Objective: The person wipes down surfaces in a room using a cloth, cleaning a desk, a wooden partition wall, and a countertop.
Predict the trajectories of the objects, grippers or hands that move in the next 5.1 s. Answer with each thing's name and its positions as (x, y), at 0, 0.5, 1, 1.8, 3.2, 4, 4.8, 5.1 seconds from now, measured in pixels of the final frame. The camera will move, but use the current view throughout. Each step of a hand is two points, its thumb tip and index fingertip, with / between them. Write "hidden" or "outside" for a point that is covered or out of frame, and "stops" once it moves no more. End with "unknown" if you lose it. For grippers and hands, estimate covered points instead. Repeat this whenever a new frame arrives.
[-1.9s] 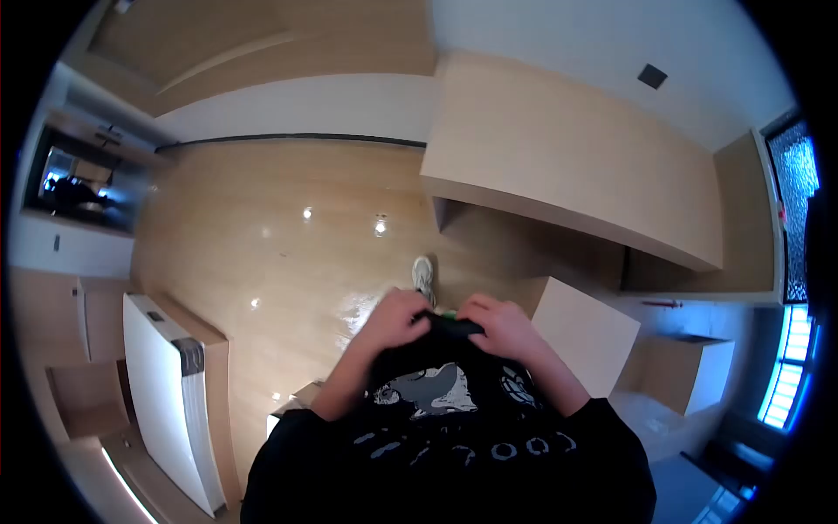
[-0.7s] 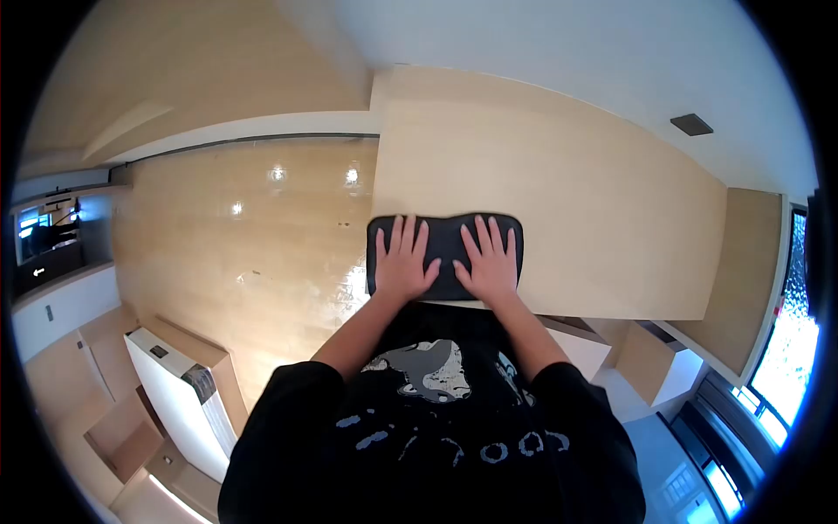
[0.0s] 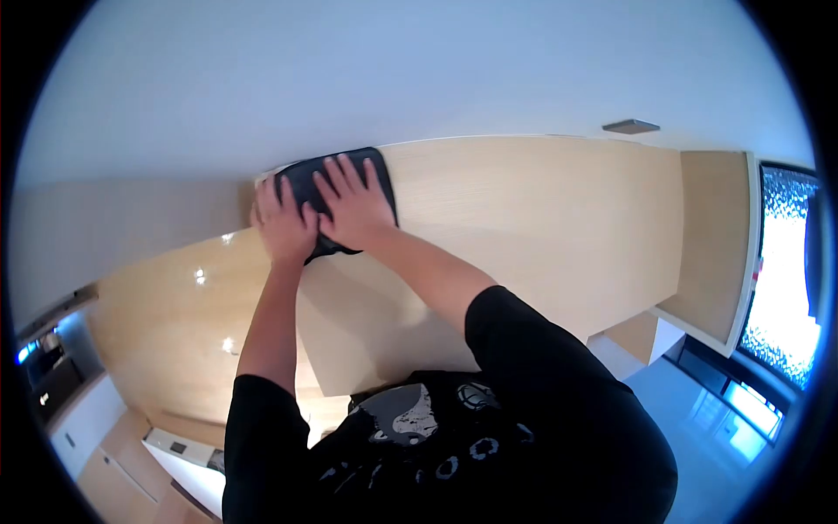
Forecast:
dark gray and green cleaning cloth: (322, 202) (337, 213) (489, 324) (379, 321) (523, 183) (510, 185) (542, 217) (499, 286)
left hand: (306, 205)/(281, 178) (321, 211)/(296, 184) (491, 330)/(484, 296) (372, 324)/(338, 303) (518, 168)/(498, 146) (499, 163)/(482, 145) (551, 211)/(539, 180) (503, 284)/(482, 254)
right hand: (322, 215)/(322, 173) (341, 220)/(349, 179) (498, 324)/(516, 296) (384, 325)/(382, 287) (526, 186)/(532, 156) (516, 184)/(523, 155) (549, 224)/(560, 194) (514, 291)/(520, 253)

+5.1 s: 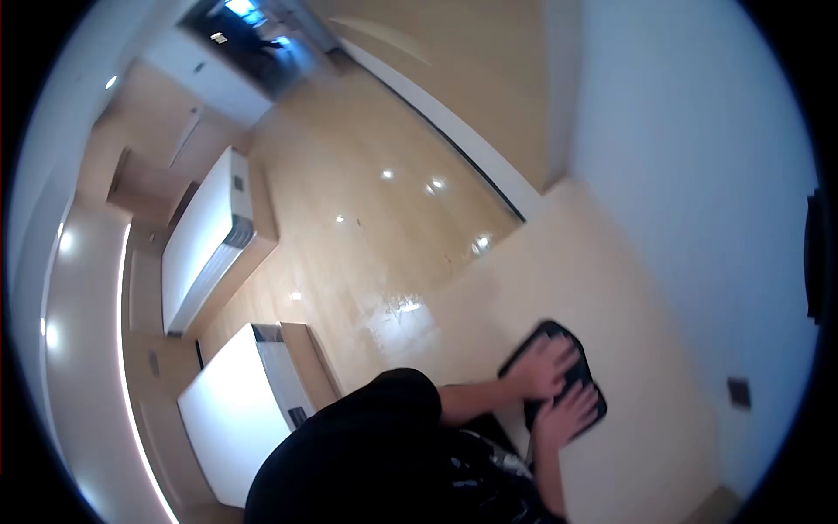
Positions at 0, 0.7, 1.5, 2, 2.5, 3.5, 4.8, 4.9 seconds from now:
dark gray and green cleaning cloth: (554, 380) (487, 344) (485, 335) (419, 229) (337, 163) (516, 268) (449, 156) (478, 178)
left hand: (558, 381)/(574, 351) (477, 348)/(498, 308) (473, 341)/(510, 328) (406, 236)/(426, 211) (328, 167)/(330, 146) (511, 279)/(538, 261) (445, 154)/(448, 126) (472, 175)/(482, 146)
right hand: (552, 396)/(581, 383) (480, 361)/(514, 348) (481, 361)/(521, 359) (422, 242)/(450, 225) (332, 165)/(342, 149) unknown

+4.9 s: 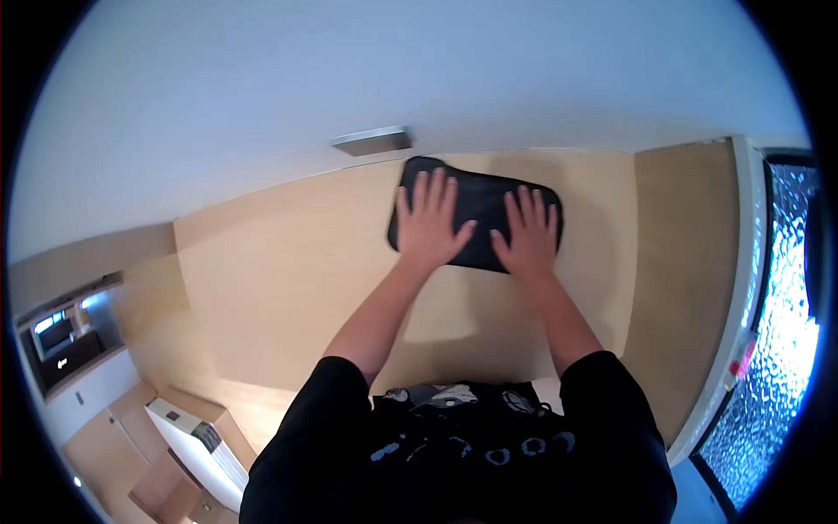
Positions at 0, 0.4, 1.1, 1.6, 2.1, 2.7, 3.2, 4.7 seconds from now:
dark gray and green cleaning cloth: (477, 220) (587, 214) (470, 208) (345, 243) (318, 237) (207, 289) (225, 314) (128, 325)
left hand: (469, 222)/(449, 178) (582, 249)/(582, 205) (473, 244)/(447, 205) (361, 281)/(323, 254) (316, 267)/(293, 237) (209, 309)/(195, 297) (209, 314)/(220, 308) (129, 335)/(126, 334)
right hand: (497, 232)/(512, 194) (601, 204)/(624, 181) (474, 191)/(502, 154) (351, 236)/(344, 194) (338, 217)/(348, 180) (209, 281)/(198, 254) (220, 327)/(207, 303) (126, 313)/(128, 308)

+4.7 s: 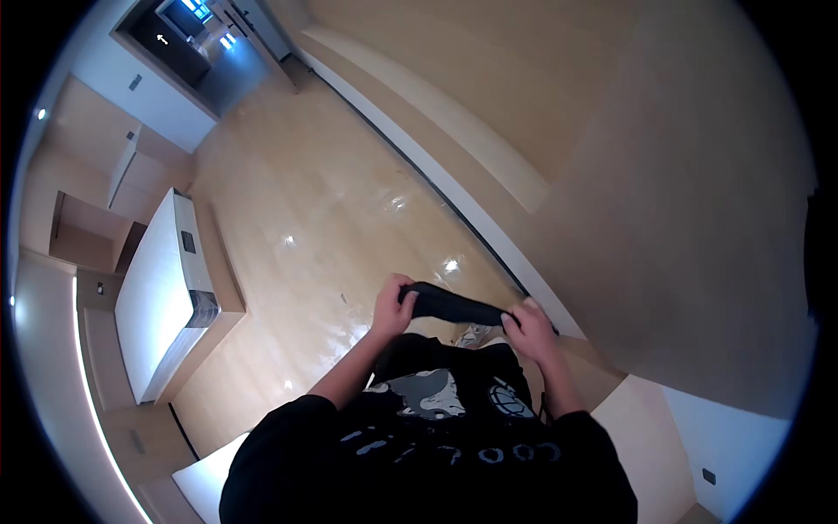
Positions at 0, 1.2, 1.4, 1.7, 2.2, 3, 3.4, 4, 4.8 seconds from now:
dark gray and green cleaning cloth: (457, 307) (443, 110) (394, 82) (406, 82) (427, 99) (440, 114) (437, 116) (461, 134) (455, 127)
left hand: (413, 292)/(408, 283) (445, 121)/(447, 98) (394, 82)/(398, 65) (425, 100)/(426, 82) (435, 102)/(435, 84) (444, 105)/(443, 101) (449, 103)/(448, 99) (474, 125)/(474, 121) (471, 134)/(470, 109)
right hand: (503, 317)/(510, 317) (447, 150)/(459, 131) (392, 154)/(396, 139) (430, 185)/(434, 178) (448, 212)/(453, 210) (476, 244)/(480, 240) (487, 261)/(492, 256) (492, 273)/(497, 271) (498, 285)/(504, 283)

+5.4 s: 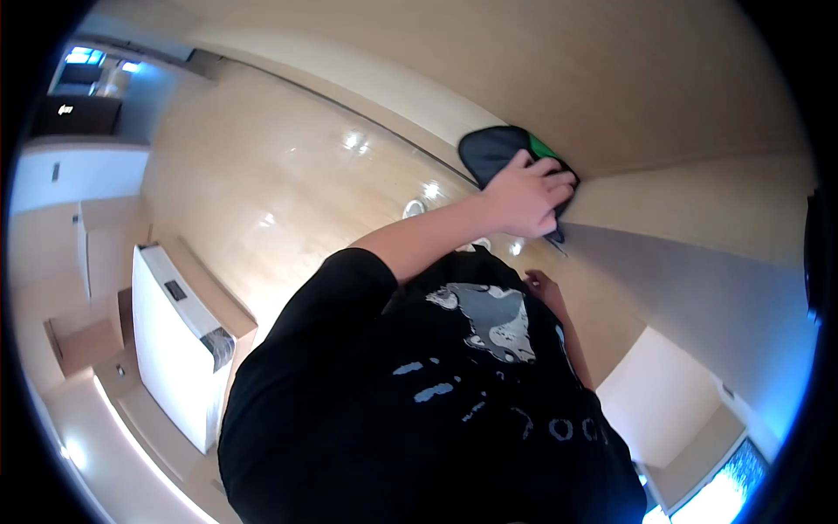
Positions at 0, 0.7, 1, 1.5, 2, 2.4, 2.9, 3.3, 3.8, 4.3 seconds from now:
dark gray and green cleaning cloth: (519, 170) (444, 135) (435, 128) (383, 102) (315, 63) (314, 62) (302, 59) (304, 59) (301, 62) (299, 73)
left hand: (549, 216)/(565, 191) (462, 130)/(447, 93) (453, 120)/(433, 87) (389, 101)/(382, 73) (317, 59)/(299, 42) (319, 52)/(298, 38) (303, 55)/(284, 40) (306, 49)/(289, 32) (305, 50)/(290, 34) (296, 64)/(275, 57)
right hand: (524, 280)/(527, 272) (518, 276)/(519, 266) (480, 244)/(479, 233) (405, 152)/(413, 112) (341, 103)/(337, 63) (340, 105)/(337, 61) (321, 99)/(315, 58) unknown

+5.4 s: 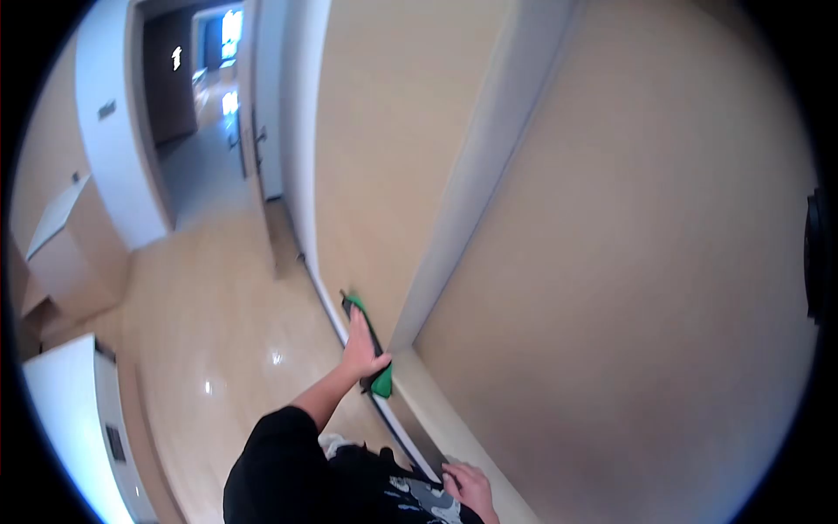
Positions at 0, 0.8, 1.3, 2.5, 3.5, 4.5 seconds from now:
dark gray and green cleaning cloth: (368, 346) (457, 208) (488, 94) (344, 73) (346, 75) (358, 206)
left hand: (389, 356)/(359, 310) (491, 204)/(516, 149) (521, 21)/outside outside (370, 43)/(360, 1) (371, 225)/(385, 200)
right hand: (446, 477)/(447, 467) (373, 479)/(385, 468) (361, 493)/(370, 484) (255, 377)/(268, 379) (256, 371)/(268, 372) (261, 384)/(275, 390)

